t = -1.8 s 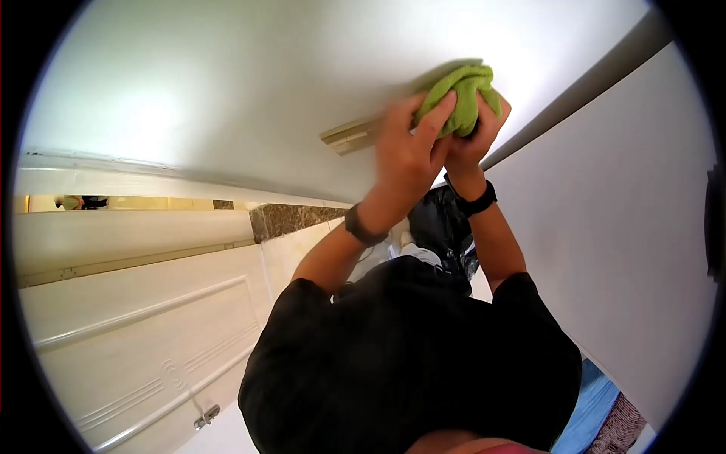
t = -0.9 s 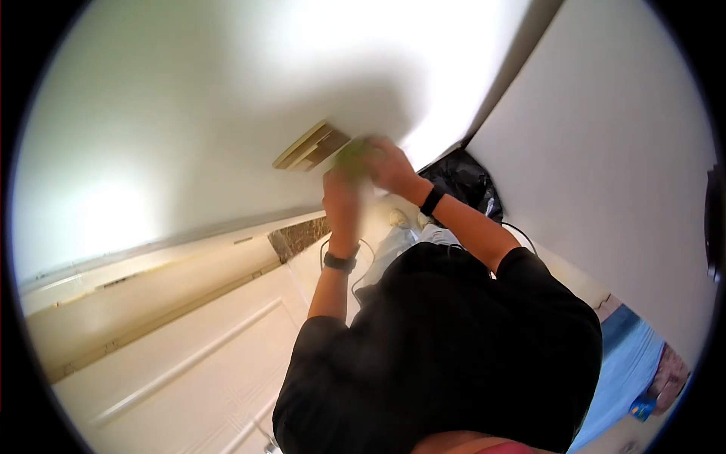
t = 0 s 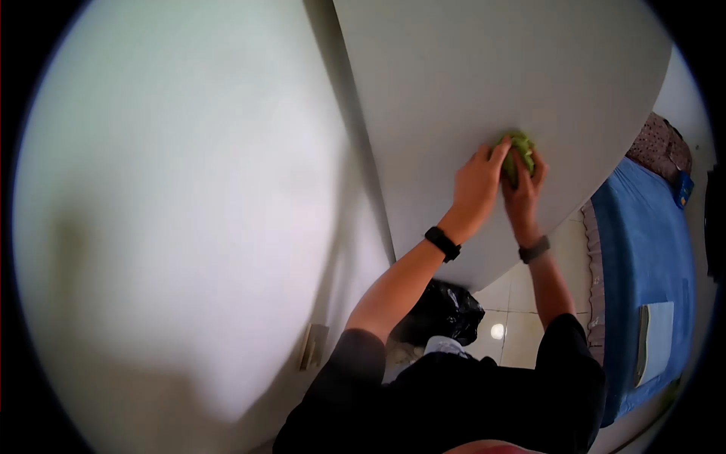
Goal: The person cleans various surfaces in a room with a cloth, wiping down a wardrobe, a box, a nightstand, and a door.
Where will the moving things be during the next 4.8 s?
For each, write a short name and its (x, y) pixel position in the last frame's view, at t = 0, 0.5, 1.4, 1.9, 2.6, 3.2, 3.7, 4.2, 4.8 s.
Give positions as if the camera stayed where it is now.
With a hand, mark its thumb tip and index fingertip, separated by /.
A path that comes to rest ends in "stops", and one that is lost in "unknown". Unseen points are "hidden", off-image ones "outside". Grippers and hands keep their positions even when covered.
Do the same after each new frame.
green cleaning cloth: (518, 155) (452, 170) (520, 239) (482, 235) (488, 233) (426, 226) (500, 241) (527, 229) (527, 231)
left hand: (498, 168)/(505, 136) (443, 184)/(439, 161) (512, 244)/(516, 233) (469, 242)/(470, 232) (477, 238)/(479, 227) (415, 234)/(413, 225) (493, 243)/(490, 237) (517, 232)/(517, 224) (515, 236)/(515, 230)
right hand: (503, 172)/(513, 148) (455, 188)/(451, 168) (513, 246)/(519, 237) (483, 245)/(480, 235) (481, 242)/(488, 228) (427, 239)/(420, 226) (500, 250)/(499, 239) (521, 235)/(529, 226) (527, 237)/(532, 227)

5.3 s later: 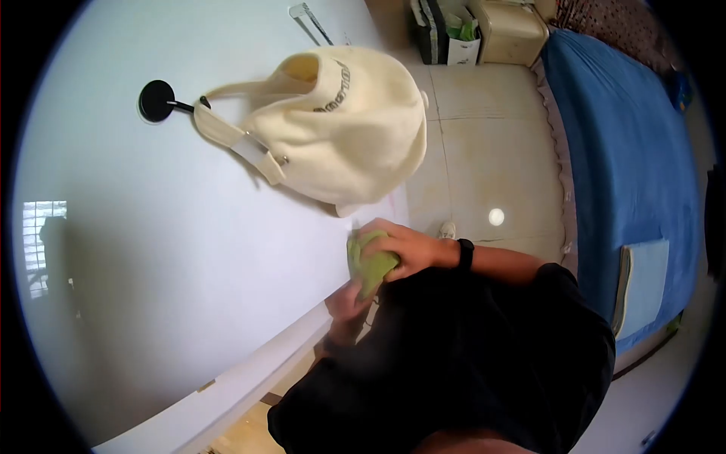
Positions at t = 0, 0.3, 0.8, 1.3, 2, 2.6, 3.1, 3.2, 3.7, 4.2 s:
green cleaning cloth: (370, 260) (378, 238) (387, 121) (344, 29) (351, 47) outside outside (348, 3) outside outside
left hand: (375, 279)/(357, 275) (391, 267)/(372, 249) (422, 148)/(388, 133) (390, 29)/(343, 45) (368, 54)/(347, 45) outside outside (355, 3)/outside outside outside
right hand: (383, 278)/(363, 257) (392, 249)/(365, 235) (405, 129)/(381, 112) (357, 39)/(335, 20) (371, 55)/(344, 42) outside (353, 2)/outside (354, 4)/(340, 5) outside outside

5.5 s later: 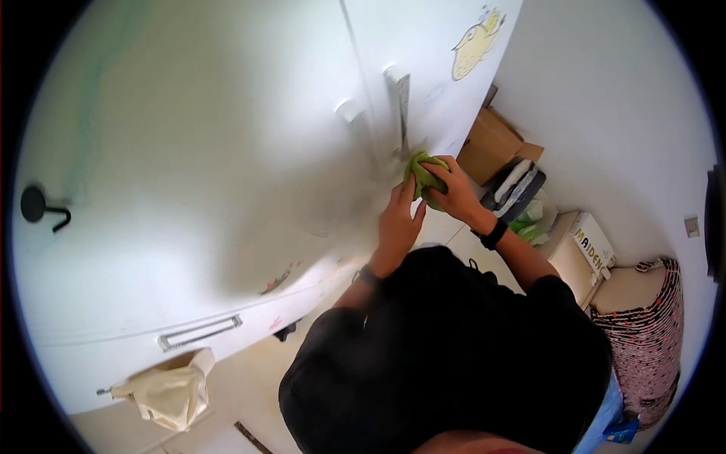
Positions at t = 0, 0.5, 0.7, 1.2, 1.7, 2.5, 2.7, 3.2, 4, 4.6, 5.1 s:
green cleaning cloth: (425, 177) (452, 99) (480, 78) (450, 112) (496, 56) (510, 33) (497, 70) (450, 111) (516, 209) (551, 299) (576, 289)
left hand: (423, 204)/(411, 175) (480, 151)/(449, 109) (496, 117)/(478, 79) (456, 128)/(443, 109) (501, 74)/(501, 52) (515, 52)/(517, 30) (504, 85)/(503, 65) (447, 126)/(446, 108) (517, 214)/(512, 206) (547, 299)/(546, 292) (575, 286)/(572, 278)
right hand: (431, 191)/(424, 165) (449, 114)/(451, 85) (474, 96)/(480, 67) (456, 129)/(450, 100) (492, 73)/(499, 47) (507, 48)/(512, 26) (494, 83)/(498, 63) (450, 128)/(449, 103) (516, 217)/(514, 200) (551, 306)/(551, 289) (574, 293)/(576, 280)

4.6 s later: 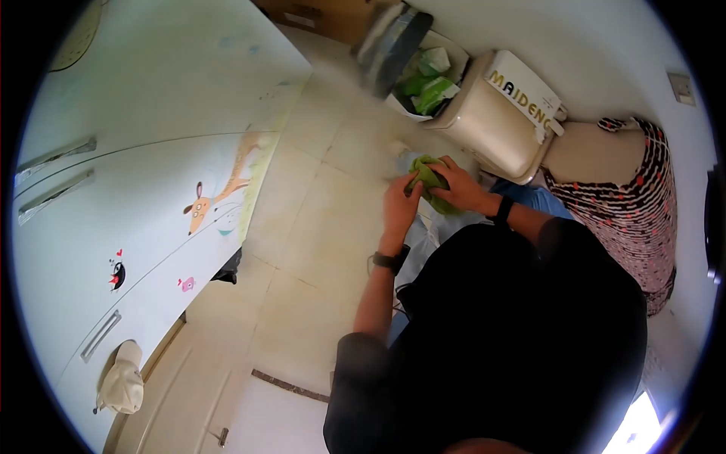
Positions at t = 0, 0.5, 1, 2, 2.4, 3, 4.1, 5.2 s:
green cleaning cloth: (430, 182) (493, 155) (539, 140) (565, 228) (567, 235) (553, 243) (535, 216) (533, 237)
white MAIDENG shoe box: (525, 92) (525, 92) (526, 92) (551, 241) (541, 244) (551, 247) (536, 240) (529, 237)
left hand: (421, 183)/(416, 172) (488, 151)/(481, 139) (520, 102)/(511, 100) (535, 246)/(529, 237) (525, 247)/(518, 237) (535, 246)/(524, 240) (519, 236)/(509, 228) (521, 231)/(502, 222)
right hand: (434, 191)/(427, 166) (492, 161)/(492, 141) (541, 143)/(547, 133) (569, 228)/(567, 213) (572, 234)/(568, 220) (552, 244)/(556, 241) (535, 217)/(535, 206) (532, 238)/(530, 230)

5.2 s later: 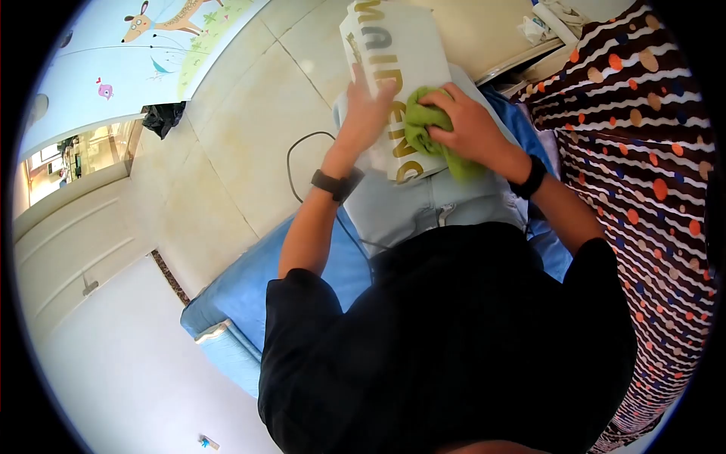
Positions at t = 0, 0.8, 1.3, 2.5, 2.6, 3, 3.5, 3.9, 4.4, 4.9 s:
green cleaning cloth: (433, 128) (421, 104) (426, 101) (455, 186) (444, 198) (431, 152) (462, 175) (406, 97) (432, 202) (396, 113)
white MAIDENG shoe box: (399, 89) (401, 94) (390, 97) (429, 105) (419, 108) (430, 132) (422, 136) (429, 155) (381, 152) (381, 164)
left hand: (392, 82)/(365, 67) (386, 97)/(371, 72) (375, 99)/(367, 79) (389, 111)/(365, 48) (380, 68)/(355, 32) (389, 42)/(387, 48) (379, 50)/(375, 62) (373, 55)/(377, 59) (329, 69)/(344, 64) (330, 96)/(322, 86)
right hand: (431, 130)/(426, 103) (420, 101)/(414, 76) (424, 104)/(419, 76) (465, 206)/(453, 168) (454, 218)/(441, 181) (437, 171)/(426, 133) (467, 190)/(467, 157) (407, 97)/(402, 70) (442, 216)/(437, 181) (393, 113)/(398, 90)

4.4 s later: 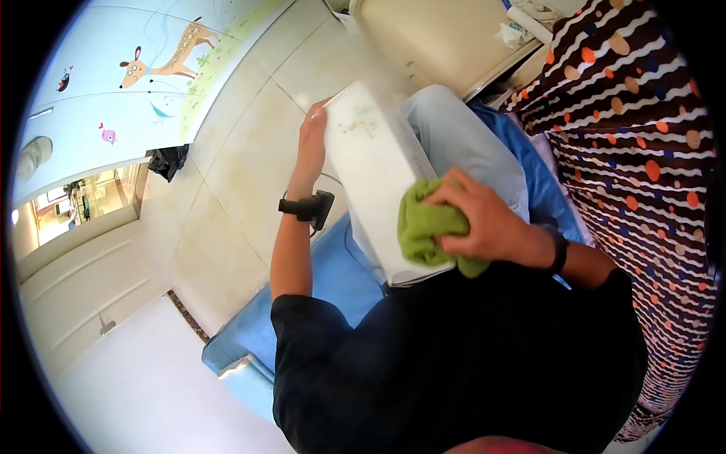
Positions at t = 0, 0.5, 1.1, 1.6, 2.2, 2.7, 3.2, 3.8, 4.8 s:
green cleaning cloth: (431, 225) (390, 143) (360, 172) (399, 185) (409, 141) (421, 216) (409, 159) (464, 150) (465, 60)
white MAIDENG shoe box: (381, 182) (384, 192) (385, 191) (381, 189) (374, 198) (360, 206) (366, 206) (299, 189) (320, 324)
left hand: (322, 109)/(336, 101) (326, 135)/(318, 124) (329, 133)/(338, 117) (330, 135)/(338, 118) (317, 149)/(324, 125) (298, 172)/(316, 149) (304, 190)/(298, 153) (220, 210)/(229, 178) (288, 254)/(269, 239)
right hand: (442, 236)/(433, 204) (387, 144)/(388, 121) (362, 177)/(359, 154) (408, 199)/(401, 170) (410, 130)/(414, 104) (423, 203)/(422, 183) (410, 145)/(406, 129) (465, 135)/(457, 114) (468, 43)/(466, 36)

